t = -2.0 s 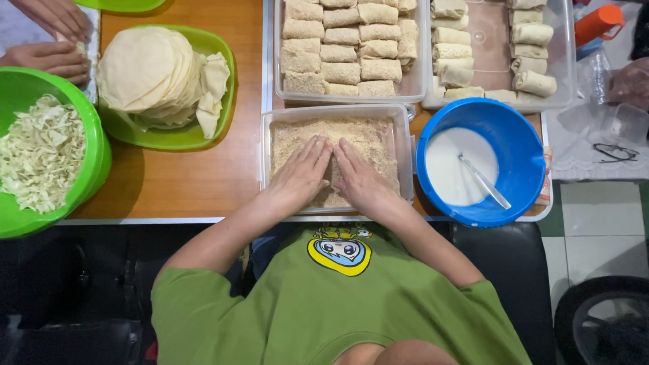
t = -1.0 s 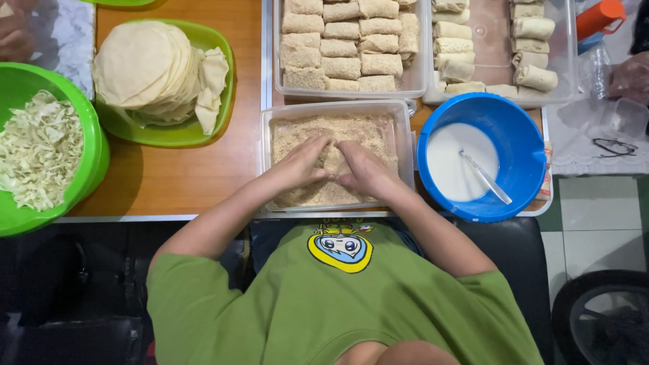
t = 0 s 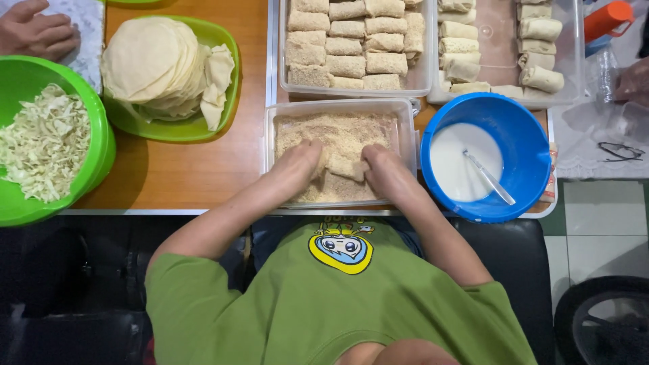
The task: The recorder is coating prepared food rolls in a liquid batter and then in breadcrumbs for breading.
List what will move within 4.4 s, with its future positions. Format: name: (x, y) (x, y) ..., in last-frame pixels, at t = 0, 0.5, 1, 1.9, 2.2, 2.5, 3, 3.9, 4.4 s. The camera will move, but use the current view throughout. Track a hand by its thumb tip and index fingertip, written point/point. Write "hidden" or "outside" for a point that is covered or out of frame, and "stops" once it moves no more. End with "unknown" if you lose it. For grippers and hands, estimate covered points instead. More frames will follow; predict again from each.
breadcrumb-coated roll: (345, 166) (341, 168) (342, 153) (341, 154) (341, 155) (341, 161) (348, 150) (358, 150) (356, 141)
left hand: (315, 178)/(314, 163) (328, 178)/(335, 155) (325, 170)/(310, 140) (321, 160)/(335, 134) (330, 165)/(336, 136) (336, 177)/(331, 156) (343, 163)/(337, 142) (339, 169)/(340, 140) (348, 155)/(351, 132)
right hand: (367, 165)/(365, 161) (346, 187)/(345, 156) (359, 182)/(368, 171) (350, 179)/(347, 143) (346, 175)/(349, 137) (348, 182)/(350, 158) (352, 162)/(355, 142) (359, 160)/(356, 140) (356, 157)/(357, 132)

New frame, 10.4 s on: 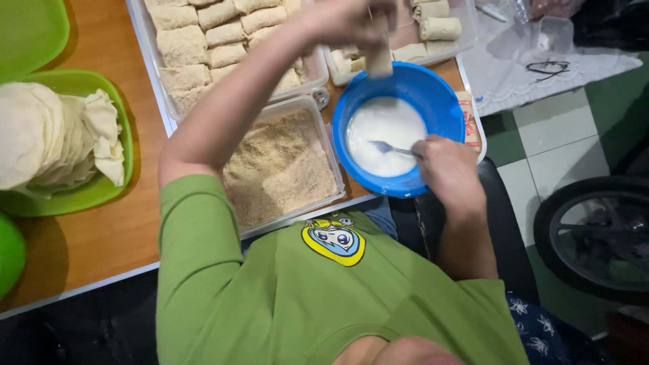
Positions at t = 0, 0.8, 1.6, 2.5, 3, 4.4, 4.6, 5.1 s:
pale wrapped roll: hidden (396, 142) (373, 130) (392, 116) (390, 118) (379, 124) (382, 125) (386, 122)
metal fork: (404, 151) (429, 132) (402, 143) (438, 130) (428, 132) (422, 129) (426, 133) (406, 159)
right hand: (420, 153)/(417, 155) (448, 144)/(441, 136) (424, 156)/(416, 149) (460, 144)/(453, 139) (443, 141)/(436, 139) (444, 147)/(438, 139) (448, 151)/(445, 142) (424, 159)/(425, 164)

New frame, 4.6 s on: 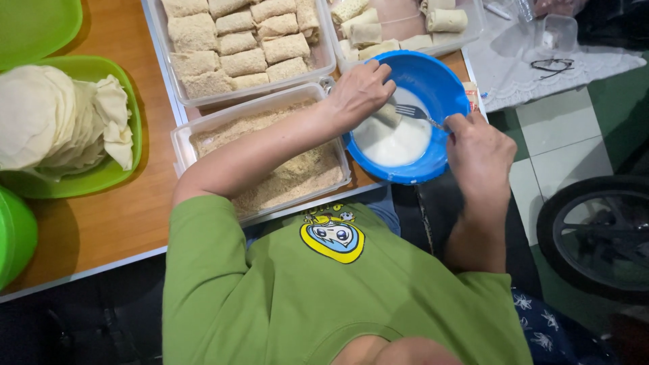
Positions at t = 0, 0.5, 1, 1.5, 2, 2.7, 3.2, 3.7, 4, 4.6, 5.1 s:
pale wrapped roll: (385, 114) (389, 111) (388, 111) (387, 108) (387, 118) (392, 123) (381, 133) (381, 140) (369, 144) (381, 152) (392, 158)
metal fork: (429, 120) (410, 146) (412, 130) (437, 104) (422, 123) (438, 119) (426, 137) (425, 146) (409, 152) (416, 155) (435, 145)
left hand: (380, 89)/(381, 86) (382, 90)/(381, 85) (385, 90)/(383, 82) (382, 87)/(383, 83) (385, 92)/(388, 87) (387, 99)/(386, 98) (393, 105)/(388, 107) (387, 116)/(386, 116) (376, 134)/(378, 133) (375, 159)/(379, 144) (381, 155)/(385, 146)
right hand: (452, 137)/(449, 127) (428, 146)/(429, 151) (429, 134)/(431, 138) (459, 114)/(461, 116) (442, 132)/(436, 132) (455, 128)/(454, 125) (452, 143)/(447, 140) (445, 149)/(440, 146) (431, 153)/(425, 150) (437, 156)/(431, 151) (450, 146)/(449, 145)

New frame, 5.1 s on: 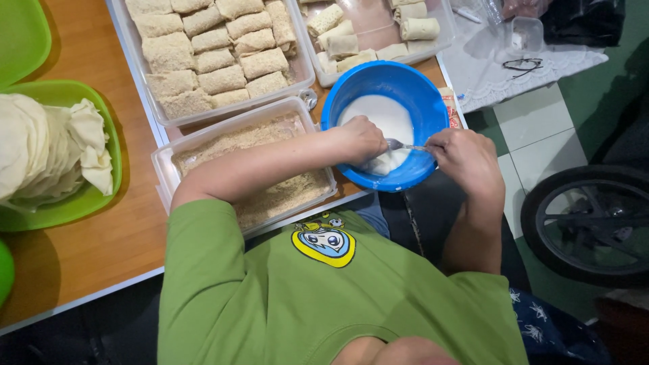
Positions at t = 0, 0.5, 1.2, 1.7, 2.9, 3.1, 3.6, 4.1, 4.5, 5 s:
pale wrapped roll: (375, 162) (383, 158) (393, 145) (402, 133) (226, 167) (233, 170) (236, 170) (228, 172) (237, 168) (250, 163)
metal fork: (415, 147) (414, 141) (414, 133) hidden (351, 186) stops
left hand: (364, 160)/(368, 151) (381, 159)/(386, 149) (396, 140)/(396, 136) (396, 136)/(401, 122) (225, 171)/(216, 155) (232, 176)/(221, 161) (244, 189)/(229, 159) (228, 201)/(219, 182) (244, 205)/(213, 158) (242, 196)/(228, 149)
right hand: (429, 148)/(429, 147) (429, 144)/(427, 141) (416, 132)/(419, 129) (416, 141)/(417, 134) (233, 225)/(219, 223) (246, 224)/(238, 221) (282, 206)/(257, 192) (263, 187)/(253, 175) (272, 190)/(258, 163) (275, 193)/(266, 179)

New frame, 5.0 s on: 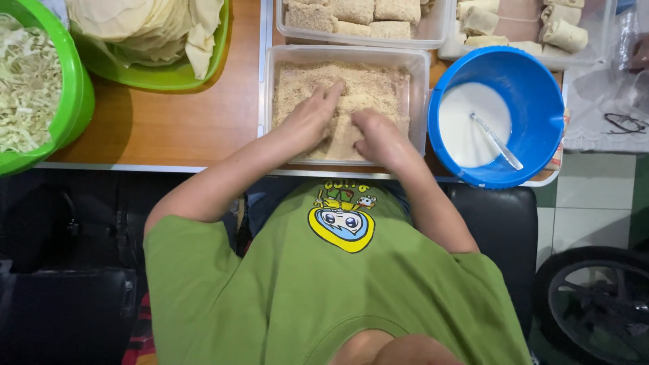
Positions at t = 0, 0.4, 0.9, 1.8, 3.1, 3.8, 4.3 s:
pale wrapped roll: (350, 104) hidden hidden hidden (347, 54) hidden hidden
left hand: (325, 133)/(340, 81) (324, 148)/(327, 87) (322, 147)/(317, 123) (323, 139)/(331, 107) (343, 59)/(340, 66) (332, 122)/(333, 88) (335, 138)/(331, 106)
right hand: (358, 143)/(357, 126) (356, 122)/(353, 99) (340, 155)/(354, 140) (337, 145)/(340, 105) (349, 64)/(356, 49) (335, 128)/(342, 84) (332, 137)/(337, 92)

